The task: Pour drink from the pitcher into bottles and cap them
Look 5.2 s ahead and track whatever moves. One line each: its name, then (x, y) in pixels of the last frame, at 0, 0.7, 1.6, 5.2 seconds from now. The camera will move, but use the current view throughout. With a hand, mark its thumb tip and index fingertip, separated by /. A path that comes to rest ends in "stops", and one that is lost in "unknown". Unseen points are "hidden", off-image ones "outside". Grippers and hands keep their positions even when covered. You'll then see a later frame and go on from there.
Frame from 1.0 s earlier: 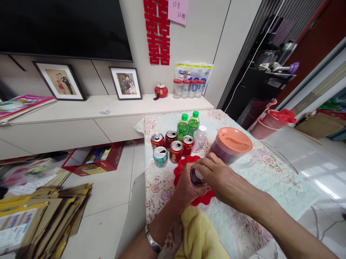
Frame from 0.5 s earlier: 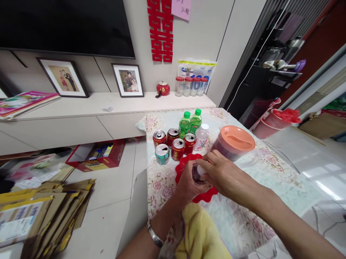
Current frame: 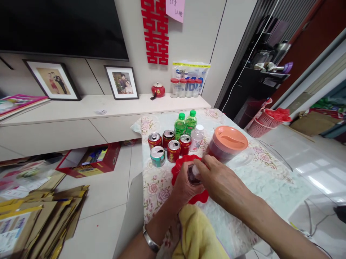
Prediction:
clear bottle of dark drink: (194, 175) (195, 174) (196, 174) (250, 129)
white bottle cap: (196, 171) (200, 169) (201, 169) (257, 120)
left hand: (209, 186)/(197, 166) (209, 186)/(196, 166) (208, 185)/(195, 166) (219, 232)/(226, 223)
right hand: (207, 175)/(198, 176) (199, 175)/(193, 162) (196, 177)/(191, 164) (193, 131)/(197, 126)

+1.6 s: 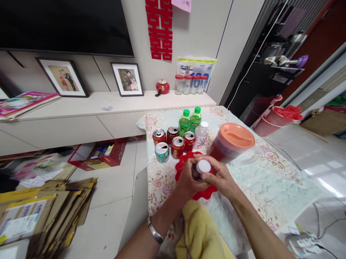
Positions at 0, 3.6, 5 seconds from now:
clear bottle of dark drink: (200, 170) (257, 126) (257, 126)
white bottle cap: (204, 166) (265, 118) (265, 118)
empty clear plastic bottle: (201, 136) (202, 132) (193, 170)
white bottle cap: (204, 124) hidden (195, 161)
left hand: (211, 182)/(199, 163) (221, 228)/(228, 220) (201, 173)/(193, 157)
right hand: (200, 173)/(195, 160) (197, 127)/(201, 123) (190, 166)/(195, 162)

